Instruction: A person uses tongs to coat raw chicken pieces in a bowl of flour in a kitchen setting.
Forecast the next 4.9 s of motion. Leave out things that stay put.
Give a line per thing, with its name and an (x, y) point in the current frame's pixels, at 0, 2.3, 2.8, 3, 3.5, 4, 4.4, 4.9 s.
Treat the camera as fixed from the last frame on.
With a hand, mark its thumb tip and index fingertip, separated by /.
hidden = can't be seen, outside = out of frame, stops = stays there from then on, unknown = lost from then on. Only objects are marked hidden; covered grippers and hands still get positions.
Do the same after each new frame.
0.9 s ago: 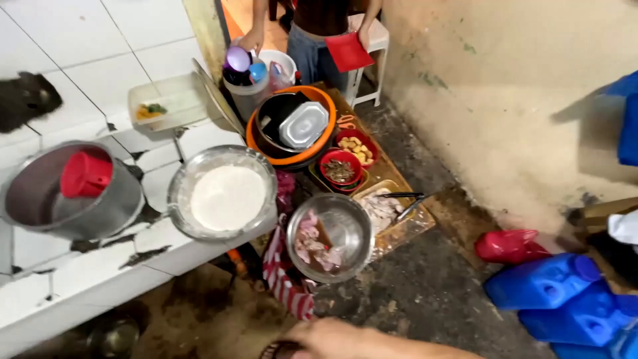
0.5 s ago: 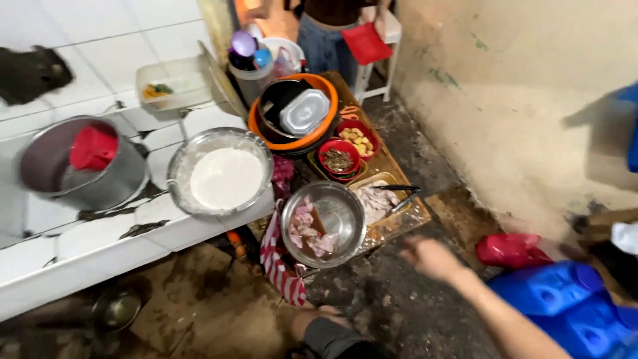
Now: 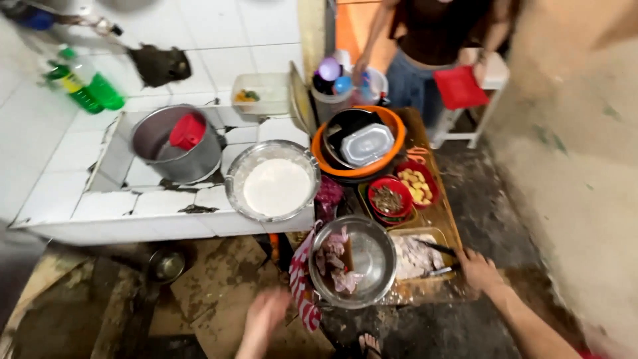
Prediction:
large steel bowl of flour: (273, 181) hidden hidden hidden (303, 314) (307, 314) stops
black and steel tongs: (442, 256) (452, 252) (433, 246) (451, 244) (434, 253) (413, 255) (447, 250) (441, 250)
right hand: (458, 275)/(456, 245) (463, 268)/(466, 256) (447, 264)/(445, 252) (468, 254)/(437, 239) (449, 262)/(444, 255) (437, 258)/(423, 241) (461, 264)/(456, 245) (455, 260)/(454, 251)

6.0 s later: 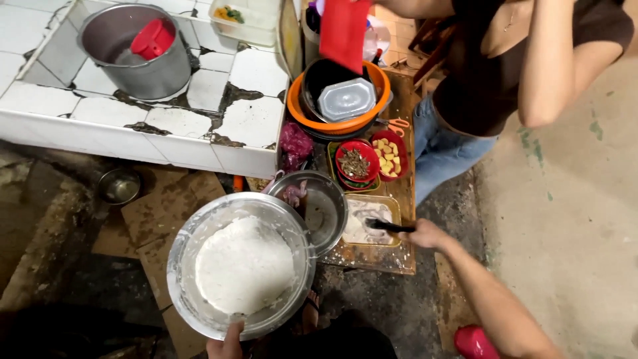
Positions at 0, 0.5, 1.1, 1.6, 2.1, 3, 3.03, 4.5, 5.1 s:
large steel bowl of flour: (241, 266) (240, 268) (244, 265) (245, 264) (242, 264) (252, 254) (253, 255) (189, 236) (194, 230)
black and steel tongs: (389, 226) (392, 229) (388, 228) (374, 223) (394, 227) (403, 232) (405, 234) (297, 258) (302, 249)
raw chicken piece: hidden hidden hidden hidden hidden (368, 218) (370, 219) (175, 240) hidden
left hand: (242, 320)/(236, 313) (243, 323)/(248, 328) (245, 317)/(236, 314) (243, 318)/(241, 315) (242, 313)/(238, 311) (243, 308)/(241, 295) (242, 307)/(240, 295) (190, 278)/(192, 272) (194, 270)/(198, 267)
right hand: (400, 235)/(399, 232) (409, 237)/(400, 218) (409, 239)/(394, 217) (388, 240)/(383, 218) (406, 240)/(404, 231) (414, 245)/(412, 235) (415, 246)/(413, 234) (303, 280)/(308, 247) (309, 273)/(317, 246)

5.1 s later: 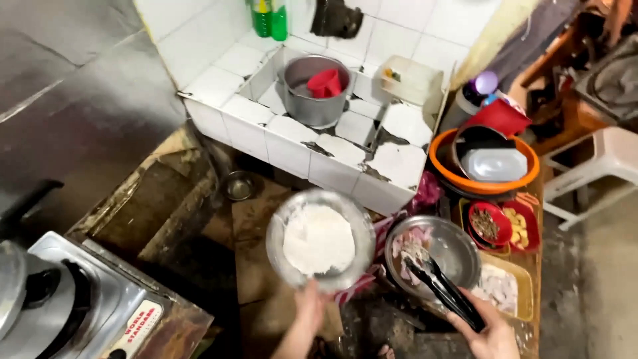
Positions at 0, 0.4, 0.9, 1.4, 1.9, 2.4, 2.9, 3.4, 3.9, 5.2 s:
large steel bowl of flour: (320, 241) (318, 227) (338, 246) (348, 253) (343, 233) (365, 269) (376, 280) (386, 269) (325, 246) (280, 249)
black and steel tongs: (444, 289) (432, 289) (439, 286) (475, 286) (564, 325) (495, 289) (536, 293) (494, 261) (430, 296) (428, 296)
raw chicken piece: hidden hidden hidden hidden hidden hidden (504, 278) (452, 232) (326, 235) hidden
left hand: (312, 277)/(314, 276) (315, 260)/(313, 255) (326, 276)/(322, 270) (336, 294)/(336, 285) (365, 287)/(343, 276) (369, 316)/(357, 310) (374, 326)/(368, 323) (375, 305)/(375, 302) (320, 282)/(322, 279) (278, 283)/(272, 275)
right hand: (449, 315)/(458, 292) (439, 315)/(449, 291) (440, 306)/(451, 283) (478, 315)/(492, 294) (565, 344)/(578, 337) (508, 308)/(514, 304) (551, 307)/(545, 292) (503, 280)/(506, 256) (444, 315)/(448, 287) (434, 319)/(441, 294)

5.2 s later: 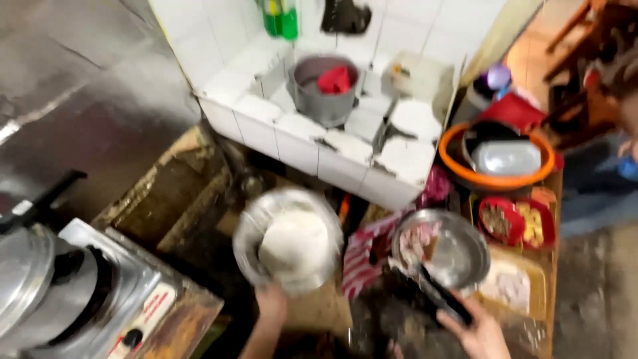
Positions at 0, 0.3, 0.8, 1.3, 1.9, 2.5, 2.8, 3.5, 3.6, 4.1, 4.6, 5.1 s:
large steel bowl of flour: (288, 241) (282, 236) (288, 248) (284, 247) (276, 242) (326, 266) (358, 278) (386, 268) (388, 264) (374, 256) (316, 250) (308, 245)
black and steel tongs: (434, 290) (431, 292) (433, 293) (431, 291) (548, 325) (522, 279) (524, 274) (587, 274) (589, 268) (407, 258) (437, 284) (446, 288)
raw chicken piece: hidden hidden hidden hidden hidden hidden hidden (534, 265) (530, 256) (361, 252) (302, 251) (292, 244)
left hand: (286, 274)/(281, 267) (278, 270)/(274, 268) (276, 281)/(275, 282) (287, 286)/(279, 272) (281, 276)/(278, 283) (327, 312)/(325, 311) (362, 321)/(355, 330) (377, 303)/(374, 300) (380, 300)/(378, 296) (361, 291)/(357, 286) (309, 287)/(309, 285) (304, 274)/(300, 273)
right hand: (439, 313)/(447, 289) (437, 315)/(445, 290) (436, 321)/(445, 296) (439, 315)/(448, 294) (549, 346)/(565, 335) (542, 295)/(531, 273) (547, 295)/(544, 285) (616, 300)/(605, 272) (614, 290)/(609, 262) (429, 276)/(423, 255) (449, 305)/(454, 284) (454, 304)/(458, 283)

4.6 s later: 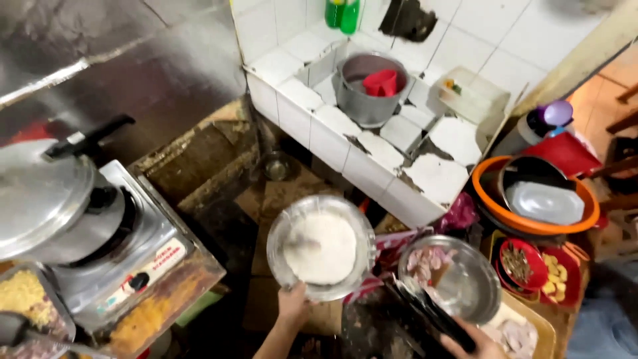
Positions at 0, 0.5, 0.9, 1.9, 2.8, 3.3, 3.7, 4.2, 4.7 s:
large steel bowl of flour: (321, 247) (314, 241) (322, 235) (314, 221) (309, 231) (304, 237) (301, 230) (334, 264) (362, 291)
black and steel tongs: (434, 312) (443, 319) (444, 309) (453, 312) (462, 333) outside outside (528, 348) (530, 329)
left hand: (306, 282)/(306, 280) (303, 268)/(300, 265) (309, 268)/(306, 265) (310, 263)/(297, 254) (299, 261)/(296, 257) (293, 276)/(288, 270) (299, 274)/(290, 264) (327, 310)/(321, 307) (351, 335)/(345, 336)
right hand: (442, 336)/(452, 317) (447, 337)/(457, 317) (448, 335)/(457, 316) (455, 344)/(464, 324) outside/(479, 342) outside outside outside/(544, 357) (540, 344)/(537, 334)

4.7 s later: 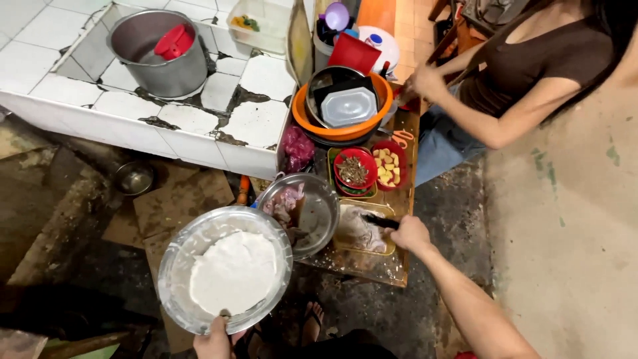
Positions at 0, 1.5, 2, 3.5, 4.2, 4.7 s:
large steel bowl of flour: (225, 270) (186, 256) (155, 258) (189, 223) (175, 229) (173, 220)
black and steel tongs: (381, 221) (234, 269) (273, 256) (289, 250) (285, 256) (282, 250)
raw chicken wing piece: (356, 218) (187, 282) (161, 273) (179, 234) hidden hidden
left hand: (224, 317)/(225, 320) (173, 302)/(168, 291) (148, 293)/(154, 296) (177, 263)/(180, 258) (170, 263)/(171, 259) (170, 267)/(168, 262)
right hand: (389, 230)/(389, 222) (250, 278)/(258, 279) (287, 272)/(291, 256) (297, 272)/(302, 256) (293, 271)/(301, 251) (289, 275)/(297, 254)

